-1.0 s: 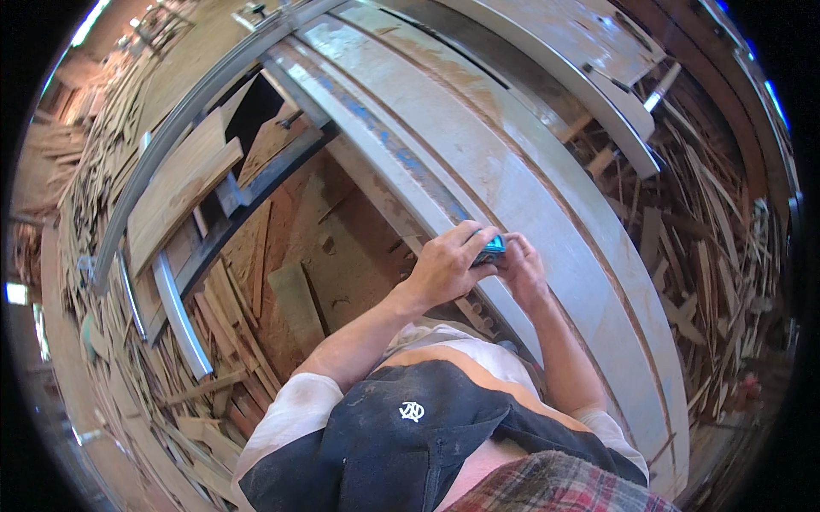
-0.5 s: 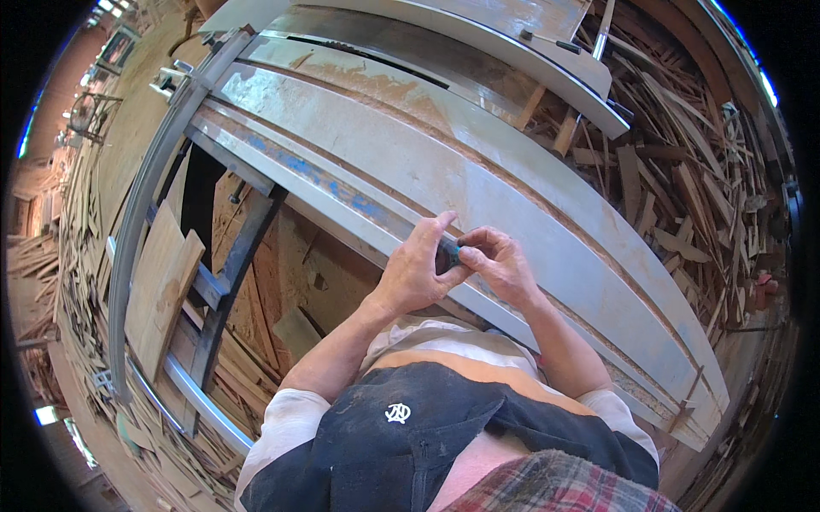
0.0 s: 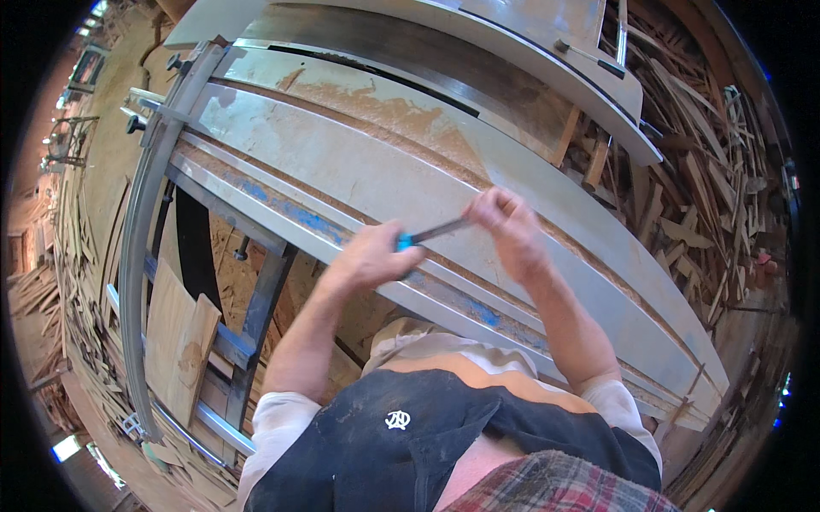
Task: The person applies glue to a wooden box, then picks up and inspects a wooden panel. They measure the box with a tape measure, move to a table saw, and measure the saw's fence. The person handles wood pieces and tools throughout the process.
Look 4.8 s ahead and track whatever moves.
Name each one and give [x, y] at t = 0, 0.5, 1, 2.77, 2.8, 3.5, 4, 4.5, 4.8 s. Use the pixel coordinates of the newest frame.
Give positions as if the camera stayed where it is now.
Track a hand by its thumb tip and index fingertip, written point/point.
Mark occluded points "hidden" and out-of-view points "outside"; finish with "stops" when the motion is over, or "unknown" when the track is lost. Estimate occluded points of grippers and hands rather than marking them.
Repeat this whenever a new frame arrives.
blue and black tape measure: [405, 246] [283, 219] [276, 198] [295, 161] [296, 161] [296, 158] [302, 159] [302, 151] [300, 152]
long metal rip fence: [538, 59] [538, 59] [540, 67] [539, 42] [541, 42] [530, 36] [518, 27] [537, 35] [536, 35]
left hand: [418, 256]/[398, 247] [292, 191]/[292, 204] [289, 174]/[291, 186] [308, 136]/[309, 147] [308, 136]/[310, 147] [307, 135]/[305, 147] [310, 133]/[310, 144] [312, 127]/[312, 137] [312, 126]/[313, 137]
right hand: [487, 204]/[483, 208] [525, 88]/[523, 89] [601, 83]/[610, 68] [554, 39]/[564, 23] [554, 40]/[564, 23] [550, 43]/[566, 25] [551, 39]/[568, 22] [554, 35]/[568, 18] [552, 43]/[562, 26]

